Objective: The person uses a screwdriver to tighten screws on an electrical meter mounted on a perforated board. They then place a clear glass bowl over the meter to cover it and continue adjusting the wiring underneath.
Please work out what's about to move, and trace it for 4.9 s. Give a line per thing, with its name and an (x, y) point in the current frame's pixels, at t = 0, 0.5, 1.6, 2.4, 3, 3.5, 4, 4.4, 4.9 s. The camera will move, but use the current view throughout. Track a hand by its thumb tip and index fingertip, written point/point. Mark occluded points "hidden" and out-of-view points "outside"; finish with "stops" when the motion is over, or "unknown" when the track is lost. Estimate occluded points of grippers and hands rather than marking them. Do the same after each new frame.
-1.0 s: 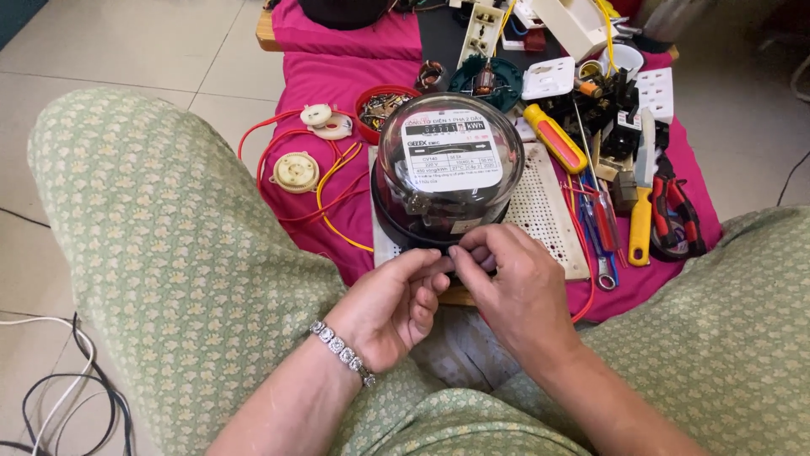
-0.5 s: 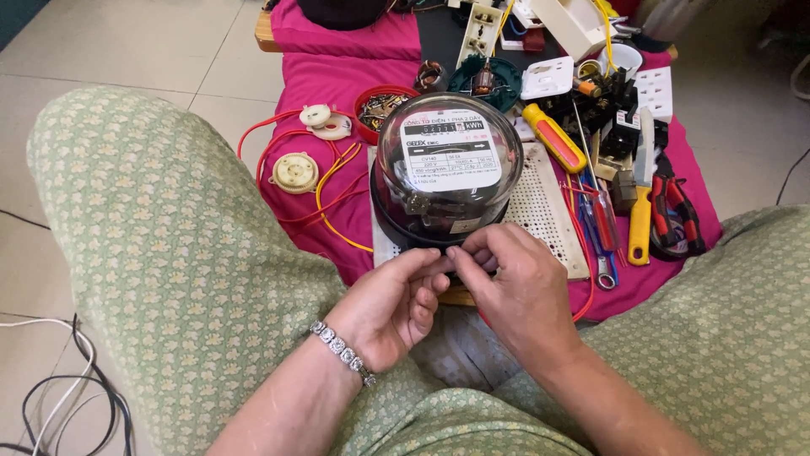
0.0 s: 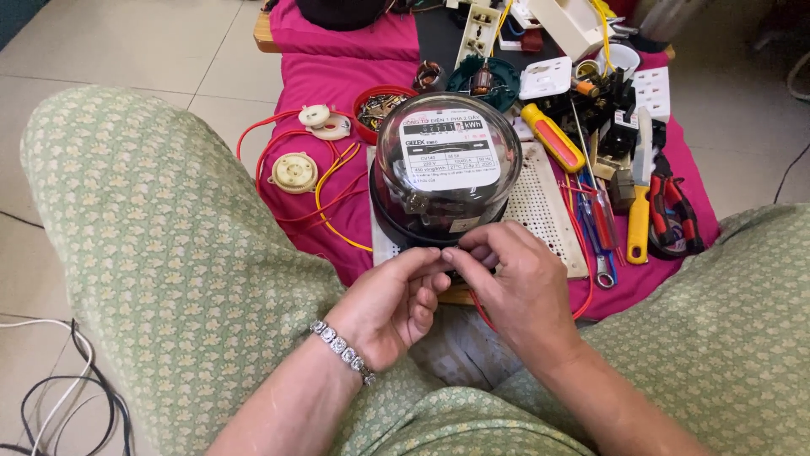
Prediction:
right hand: (448, 255)/(463, 250) (454, 251)/(457, 245) (451, 253)/(459, 242) (453, 254)/(457, 243) (449, 257)/(462, 243) (452, 255)/(463, 245) (451, 253)/(458, 248) (505, 224)/(500, 230) (509, 225)/(505, 226)

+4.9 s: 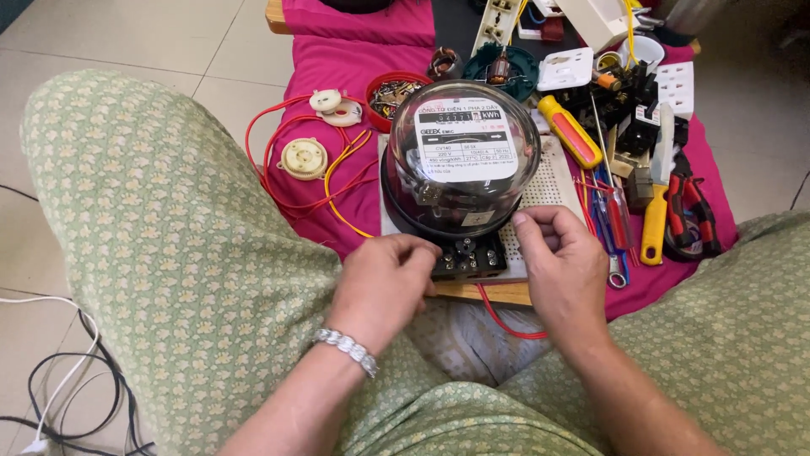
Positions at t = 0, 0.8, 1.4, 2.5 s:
left hand: (429, 256)/(439, 260) (451, 273)/(459, 257) (393, 209)/(402, 214) (411, 112)/(423, 108)
right hand: (522, 222)/(518, 223) (509, 239)/(516, 218) (530, 225)/(530, 199) (478, 109)/(474, 128)

